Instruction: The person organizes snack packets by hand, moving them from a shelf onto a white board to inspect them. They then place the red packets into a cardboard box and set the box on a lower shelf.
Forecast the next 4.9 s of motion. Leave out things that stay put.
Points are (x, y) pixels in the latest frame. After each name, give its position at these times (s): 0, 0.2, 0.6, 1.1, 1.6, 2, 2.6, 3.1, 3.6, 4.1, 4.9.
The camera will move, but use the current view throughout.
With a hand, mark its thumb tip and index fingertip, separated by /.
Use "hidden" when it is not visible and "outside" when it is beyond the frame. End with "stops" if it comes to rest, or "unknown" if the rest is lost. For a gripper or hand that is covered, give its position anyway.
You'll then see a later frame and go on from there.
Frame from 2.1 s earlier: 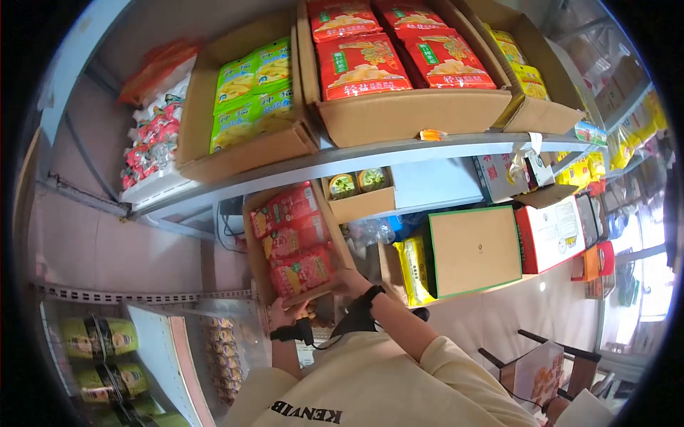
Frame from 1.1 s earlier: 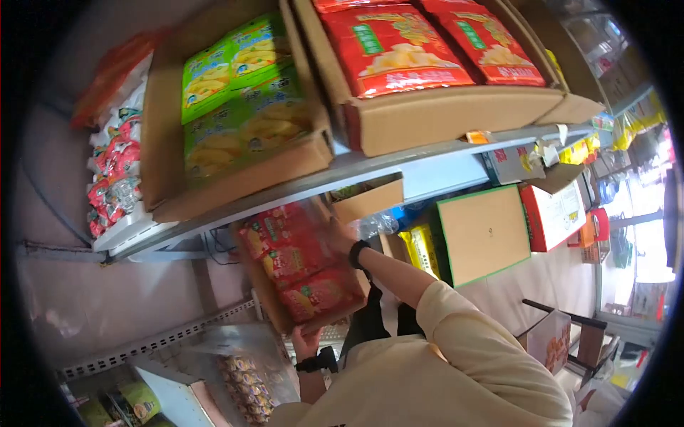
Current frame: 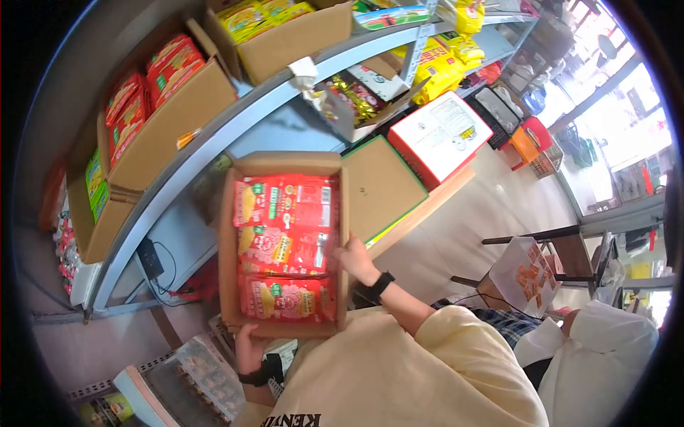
cardboard box of red snack packets: (285, 246) (327, 237) (391, 212) (449, 149) (450, 121) (451, 120) (454, 113) (452, 112) (456, 114) (457, 126) (456, 139)
left hand: (256, 328)/(257, 323) (276, 299)/(278, 293) (324, 240)/(330, 235) (405, 156)/(405, 157) (411, 123)/(404, 122) (412, 117)/(405, 118) (417, 117)/(389, 121) (447, 133)/(445, 121) (428, 123)/(420, 105) (428, 111)/(424, 93) (431, 121)/(425, 121)
right hand: (334, 249)/(345, 233) (377, 251)/(383, 240) (431, 244)/(432, 238) (483, 178)/(481, 176) (481, 146)/(482, 144) (479, 142)/(480, 141) (486, 128)/(499, 119) (457, 145)/(462, 133) (472, 139)/(492, 127) (471, 161)/(470, 160) (492, 155)/(490, 156)

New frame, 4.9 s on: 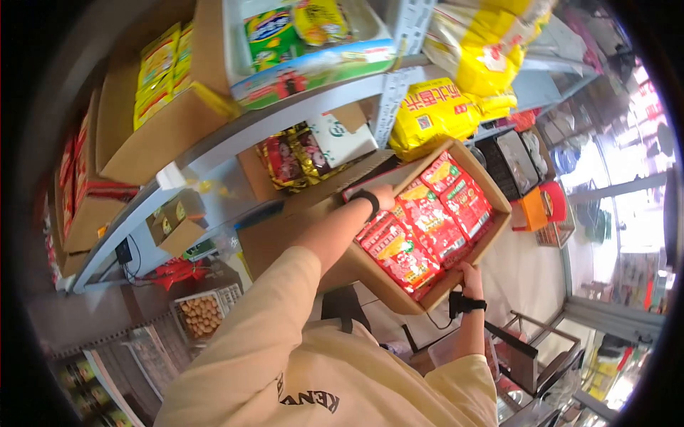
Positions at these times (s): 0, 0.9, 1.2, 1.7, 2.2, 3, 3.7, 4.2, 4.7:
cardboard box of red snack packets: (425, 226) (266, 309) (240, 293) (240, 245) (248, 238) (246, 235) (237, 201) (223, 209) (228, 200)
small cardboard box of green-lidded cups: (176, 223) (176, 223) (176, 223) (176, 223) (176, 223) (176, 223) (176, 223) (176, 232) (173, 237)
left hand: (392, 205)/(387, 198) (224, 315)/(228, 309) (204, 304)/(207, 296) (200, 266)/(202, 264) (226, 272)/(225, 264) (231, 286)/(236, 284) (209, 224)/(215, 223) (178, 246)/(167, 230) (179, 265)/(166, 245)
right hand: (459, 266)/(457, 264) (310, 342)/(309, 342) (273, 310)/(275, 311) (275, 230)/(281, 226) (288, 287)/(304, 277) (274, 274)/(274, 273) (253, 200)/(257, 197) (236, 228)/(237, 216) (246, 208)/(259, 187)

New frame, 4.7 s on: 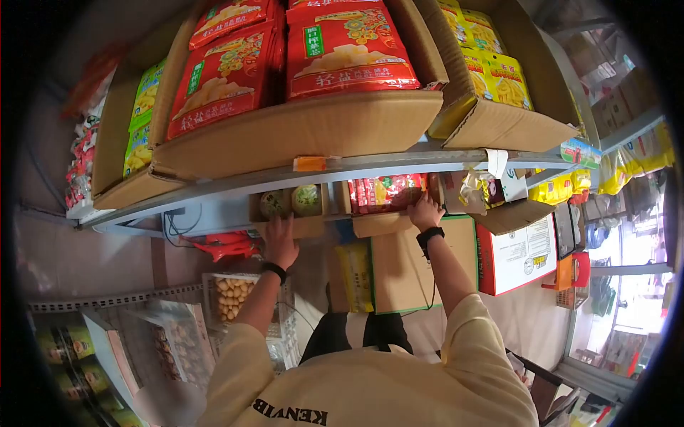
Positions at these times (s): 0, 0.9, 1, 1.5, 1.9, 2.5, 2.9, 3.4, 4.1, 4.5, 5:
red snack packet: (404, 195) (388, 239) (378, 283) (382, 354) (403, 345) (476, 321) (519, 314) (521, 306) (540, 269) (554, 240) (546, 227)
left hand: (293, 243)/(289, 214) (337, 266)/(315, 229) (347, 298)/(342, 257) (367, 358)/(375, 347) (386, 343)/(390, 339) (469, 326)/(468, 322) (515, 329)/(520, 318) (512, 314)/(514, 303) (544, 278)/(533, 262) (557, 243)/(555, 240) (541, 248)/(534, 242)
right hand: (410, 207)/(427, 192) (410, 253)/(409, 254) (412, 287)/(411, 289) (407, 374)/(409, 355) (401, 375)/(395, 369) (489, 351)/(479, 344) (521, 340)/(519, 330) (530, 328)/(529, 322) (548, 282)/(550, 272) (558, 249)/(559, 244) (546, 246)/(555, 232)

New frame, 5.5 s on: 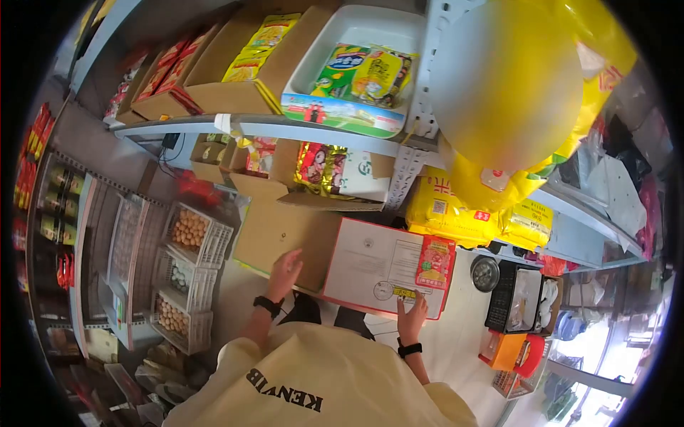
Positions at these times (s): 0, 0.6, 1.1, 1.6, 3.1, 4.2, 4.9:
red snack packet: hidden hidden hidden (270, 163) (285, 277) (403, 259) (402, 257)
left hand: (300, 264)/(298, 250) (235, 224)/(236, 212) (243, 171)/(246, 163) (261, 161)/(267, 150) (267, 254)/(275, 241) (389, 260)/(388, 263) (390, 272)/(391, 265)
right hand: (400, 303)/(417, 291) (290, 257)/(290, 251) (265, 190)/(269, 183) (264, 175)/(266, 175) (292, 296)/(293, 291) (413, 264)/(424, 259) (390, 288)/(401, 274)

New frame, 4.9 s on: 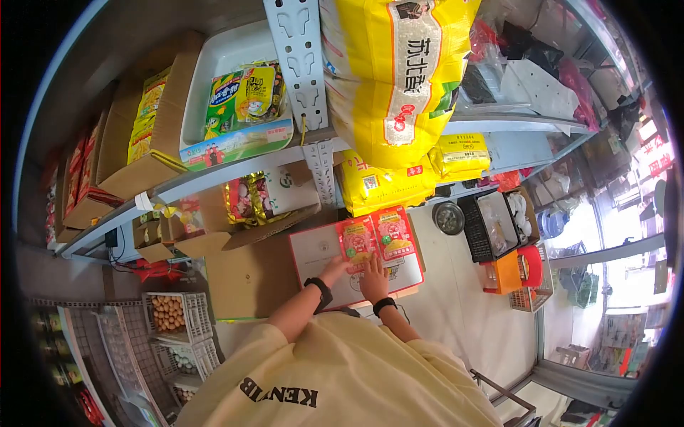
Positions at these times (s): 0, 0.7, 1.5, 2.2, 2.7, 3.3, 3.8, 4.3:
red snack packet: hidden hidden hidden (196, 223) (192, 224) (177, 267) (219, 292) (277, 300)
left hand: (354, 262)/(352, 256) (316, 260)/(318, 261) (176, 252)/(178, 252) (193, 222)/(189, 211) (187, 217)/(185, 213) (174, 276)/(180, 273) (198, 293)/(204, 291) (259, 301)/(266, 285)
right hand: (363, 277)/(367, 259) (352, 274)/(360, 254) (220, 287)/(220, 281) (208, 232)/(215, 219) (201, 230)/(212, 215) (186, 276)/(190, 272) (233, 306)/(236, 298) (292, 312)/(292, 306)

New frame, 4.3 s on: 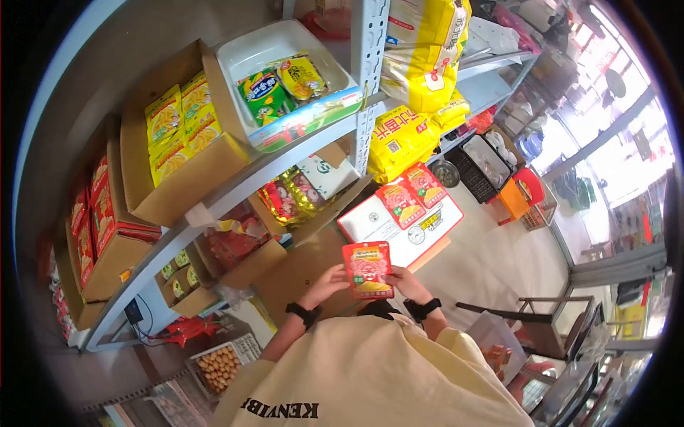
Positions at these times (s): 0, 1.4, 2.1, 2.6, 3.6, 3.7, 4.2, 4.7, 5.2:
red snack packet: (368, 270) (372, 215) (363, 230) stops
red snack packet: hidden hidden hidden hidden hidden hidden (252, 240) (227, 281) (236, 308)
left hand: (346, 284)/(344, 268) (357, 247)/(357, 247) (231, 330)/(227, 323) (236, 347)/(234, 341) (229, 241)/(229, 239) (230, 242)/(229, 240) (241, 242)/(242, 237) (214, 306)/(217, 298) (206, 311)/(203, 308)
right hand: (384, 277)/(380, 273) (374, 245)/(374, 227) (285, 321)/(283, 310) (296, 332)/(295, 324) (233, 271)/(235, 261) (234, 269)/(235, 259) (246, 266)/(251, 258) (237, 287)/(236, 282) (241, 322)/(241, 313)

